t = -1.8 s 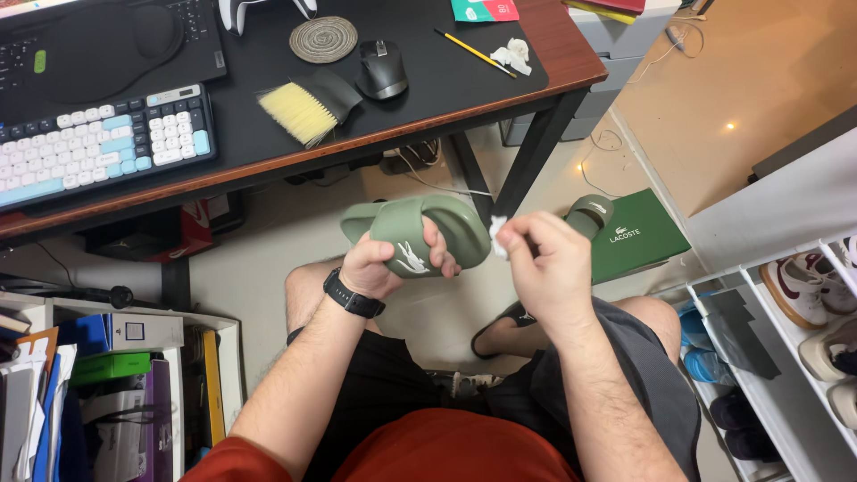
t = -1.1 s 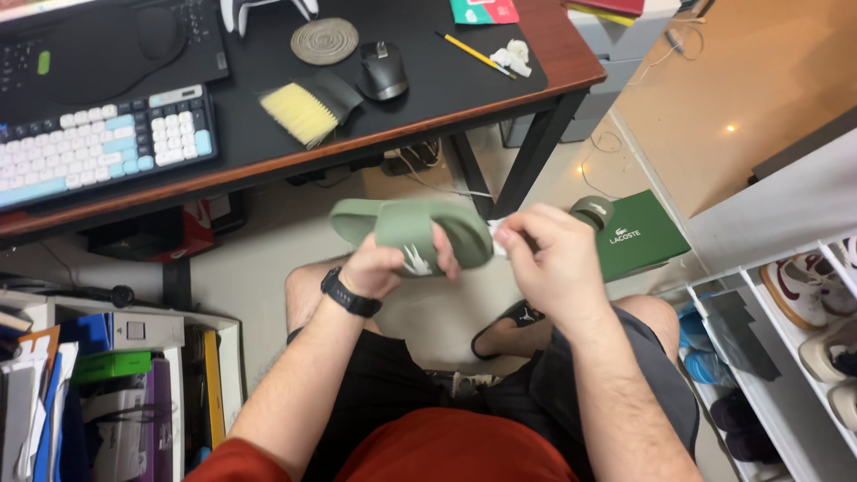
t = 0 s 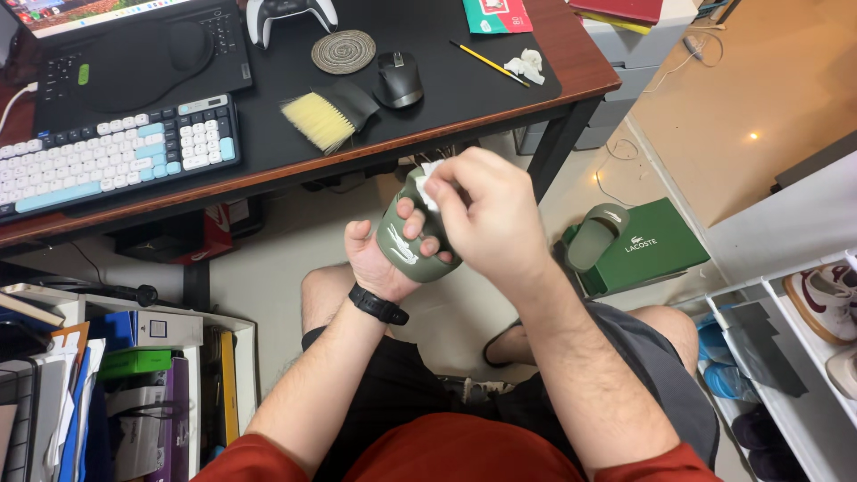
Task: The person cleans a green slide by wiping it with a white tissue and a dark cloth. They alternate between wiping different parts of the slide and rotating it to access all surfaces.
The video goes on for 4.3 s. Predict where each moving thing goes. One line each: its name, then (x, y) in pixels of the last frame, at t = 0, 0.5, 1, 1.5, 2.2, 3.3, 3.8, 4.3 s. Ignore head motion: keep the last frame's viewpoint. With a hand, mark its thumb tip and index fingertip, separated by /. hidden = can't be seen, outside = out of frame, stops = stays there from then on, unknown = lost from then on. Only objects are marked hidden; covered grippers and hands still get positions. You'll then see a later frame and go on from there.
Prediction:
crumpled white tissue: (428, 182) (467, 194) (473, 194) (494, 207) (464, 193) (451, 199) (452, 210) (477, 244)
left hand: (362, 224)/(402, 214) (369, 225)/(411, 214) (373, 225)/(418, 214) (368, 207)/(412, 191) (365, 206)/(421, 184) (367, 208)/(419, 216) (372, 208)/(421, 217) (360, 199)/(423, 221)
right hand: (443, 184)/(445, 184) (476, 199)/(479, 201) (476, 194)/(479, 196) (502, 201)/(503, 202) (466, 194)/(472, 199) (451, 208)/(458, 211) (453, 209)/(459, 210) (475, 243)/(485, 249)

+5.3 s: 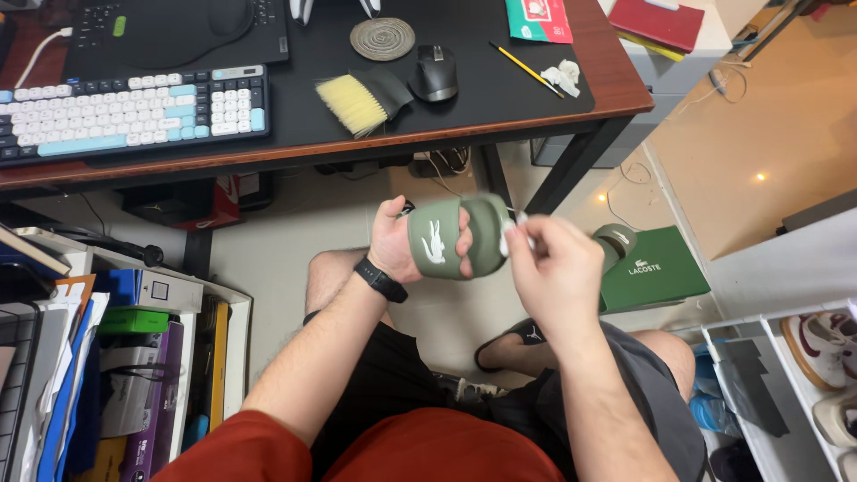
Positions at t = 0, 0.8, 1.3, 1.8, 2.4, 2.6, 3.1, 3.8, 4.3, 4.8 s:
green slide with white crocodile logo: (453, 237) (463, 234) (456, 238) (455, 238) (460, 241) (455, 239) (454, 246) (462, 251) (469, 249) (451, 240)
crumpled white tissue: (510, 236) (570, 249) (556, 235) (516, 187) (512, 182) (499, 186) (519, 186) (530, 197) (514, 190) (590, 74)
left hand: (397, 191)/(462, 222) (398, 177)/(481, 196) (375, 190)/(458, 182) (376, 191)/(458, 184) (376, 196)/(458, 185) (371, 200)/(450, 184) (372, 203)/(448, 187) (379, 204)/(466, 199) (384, 200)/(477, 217) (394, 205)/(456, 214)
right hand: (510, 225)/(520, 231) (577, 236)/(574, 242) (567, 229)/(567, 231) (522, 178)/(525, 183) (523, 172)/(526, 174) (506, 178)/(511, 179) (524, 177)/(526, 179) (542, 185)/(541, 189) (522, 174)/(525, 178) (599, 61)/(604, 60)

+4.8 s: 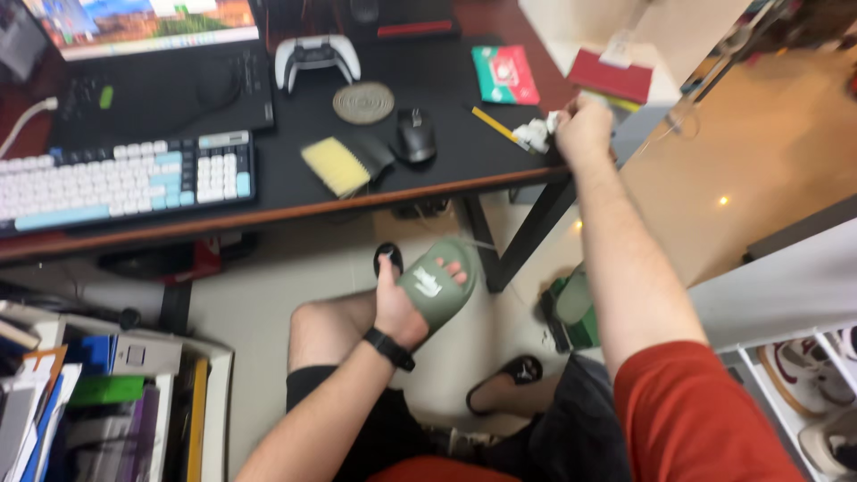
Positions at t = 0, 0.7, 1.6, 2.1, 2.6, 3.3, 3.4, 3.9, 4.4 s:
green slide with white crocodile logo: (438, 284) (472, 294) (500, 327) (514, 349) (509, 351) (509, 340) (527, 353) (537, 357) (520, 349)
dark grey cloth: (592, 408) (592, 408) (619, 422) (647, 420) (650, 428) (644, 441) (651, 435) (652, 445) (645, 446)
left hand: (380, 254)/(441, 259) (427, 249)/(484, 277) (460, 266)/(517, 315) (530, 319)/(552, 381) (527, 308)/(552, 368) (486, 276)/(549, 323) (500, 291)/(563, 338) (493, 300)/(564, 330) (467, 282)/(543, 314)
right hand: (562, 111)/(566, 110) (646, 369)/(687, 366) (677, 399)/(648, 371) (570, 376)/(574, 383) (577, 382)/(572, 374) (604, 381)/(587, 391) (613, 371)/(595, 383) (573, 387)/(571, 373) (596, 382)/(581, 397)

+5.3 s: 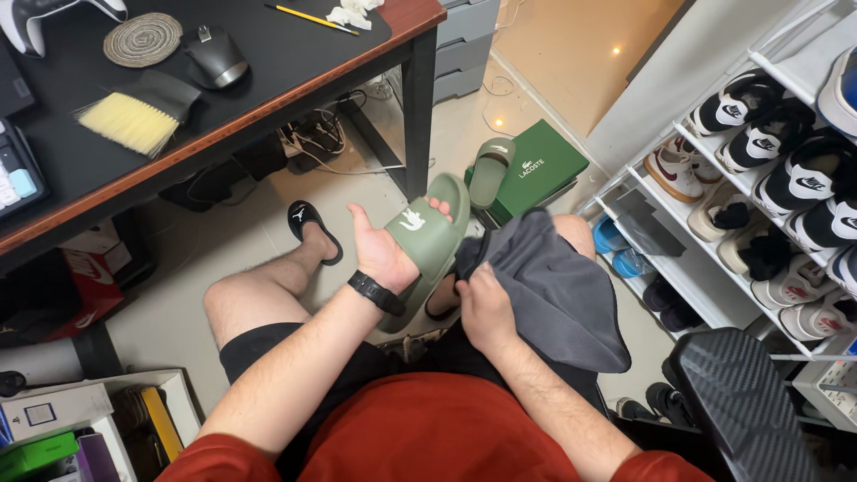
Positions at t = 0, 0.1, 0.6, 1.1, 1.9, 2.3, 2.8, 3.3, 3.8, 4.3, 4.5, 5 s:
green slide with white crocodile logo: (423, 244) (425, 241) (426, 242) (418, 253) (392, 237) (374, 228) (382, 226) (394, 241) (417, 245) (418, 236) (422, 238) (428, 239)
dark grey cloth: (552, 288) (557, 293) (553, 288) (559, 288) (554, 283) (543, 275) (549, 281) (560, 269) (528, 276) (532, 290) (540, 270) (527, 264)
left hand: (346, 202)/(428, 198) (343, 200)/(425, 197) (401, 220)/(452, 218) (459, 311)/(466, 265) (438, 277)/(446, 238) (429, 265)/(435, 216) (436, 261)/(441, 213) (447, 269)/(447, 224) (471, 263)/(473, 246) (465, 252)/(464, 243) (480, 259)/(480, 245) (464, 264)/(462, 249)
right hand: (467, 284)/(468, 283) (492, 259)/(486, 278) (481, 266)/(465, 273) (505, 242)/(484, 244) (503, 258)/(505, 263) (597, 243)/(570, 239) (528, 293)/(514, 268) (555, 265)/(537, 238) (447, 262)/(448, 234) (502, 292)/(494, 264) (485, 250)/(503, 213) (456, 258)/(451, 234)

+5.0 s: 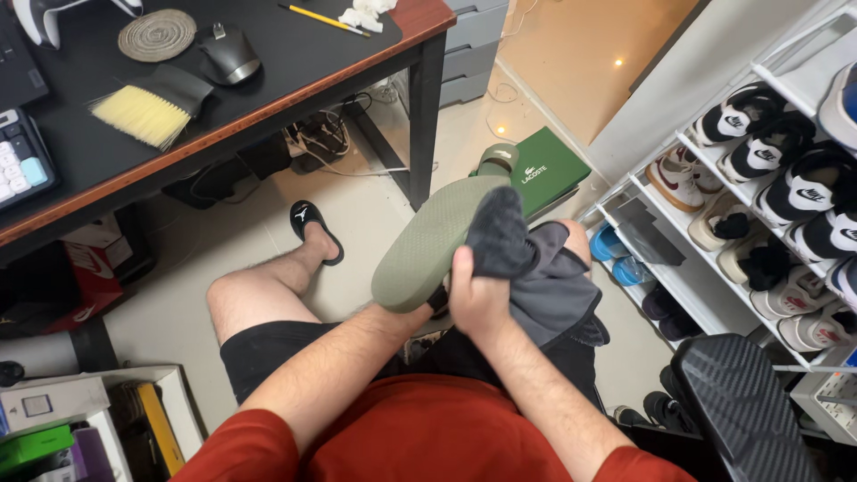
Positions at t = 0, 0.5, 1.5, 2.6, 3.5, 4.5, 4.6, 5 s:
green slide with white crocodile logo: (435, 238) (433, 238) (436, 230) (417, 214) (416, 241) (412, 230) (415, 222) (394, 198)
dark grey cloth: (533, 265) (533, 260) (530, 273) (565, 307) (557, 306) (557, 306) (557, 306) (572, 337)
left hand: (469, 264)/(468, 250) (479, 258)/(475, 251) (504, 250)/(509, 233) (471, 238)/(476, 192) (476, 252)/(479, 217) (471, 250)/(476, 211) (460, 245)/(473, 199) (444, 205)/(452, 167)
right hand: (463, 258)/(458, 234) (472, 255)/(478, 222) (470, 275)/(485, 236) (586, 309)/(602, 319) (451, 232)/(493, 183) (446, 257)/(447, 180) (477, 230)/(498, 165) (607, 326)/(637, 317)

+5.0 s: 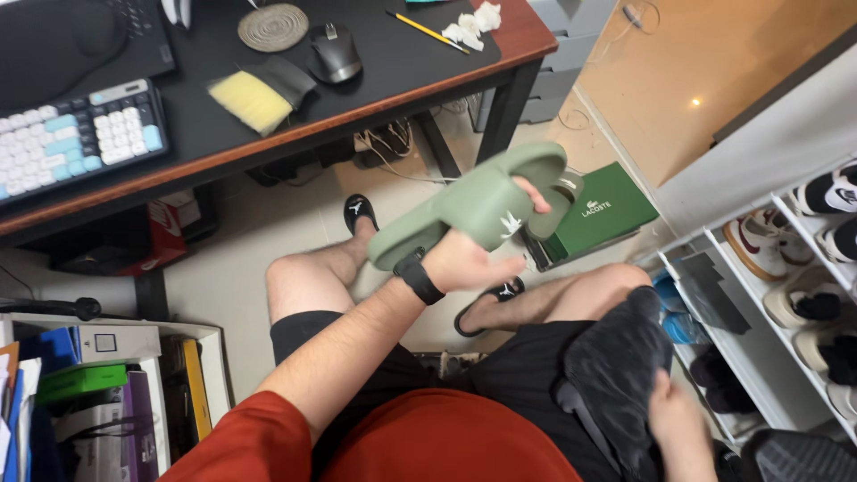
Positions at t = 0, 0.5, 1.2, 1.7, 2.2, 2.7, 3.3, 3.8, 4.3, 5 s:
green slide with white crocodile logo: (471, 208) (459, 193) (457, 211) (507, 239) (510, 237) (518, 240) (508, 234) (535, 232) (539, 227) (523, 218)
left hand: (522, 223)/(534, 185) (391, 148)/(461, 127) (443, 163)/(481, 181) (483, 189)/(519, 206) (478, 186)/(525, 203) (486, 181)/(528, 210) (485, 177)/(521, 205) (559, 143)/(546, 189) (501, 160)/(495, 182) (508, 245)/(505, 248)
right hand: (653, 370)/(686, 367) (639, 395)/(660, 398) (635, 373)/(651, 352) (541, 285)/(559, 248) (525, 266)/(527, 254) (555, 243)/(536, 253) (572, 264)/(635, 217) (490, 261)/(587, 226) (618, 203)/(587, 196) (591, 171)/(550, 187)

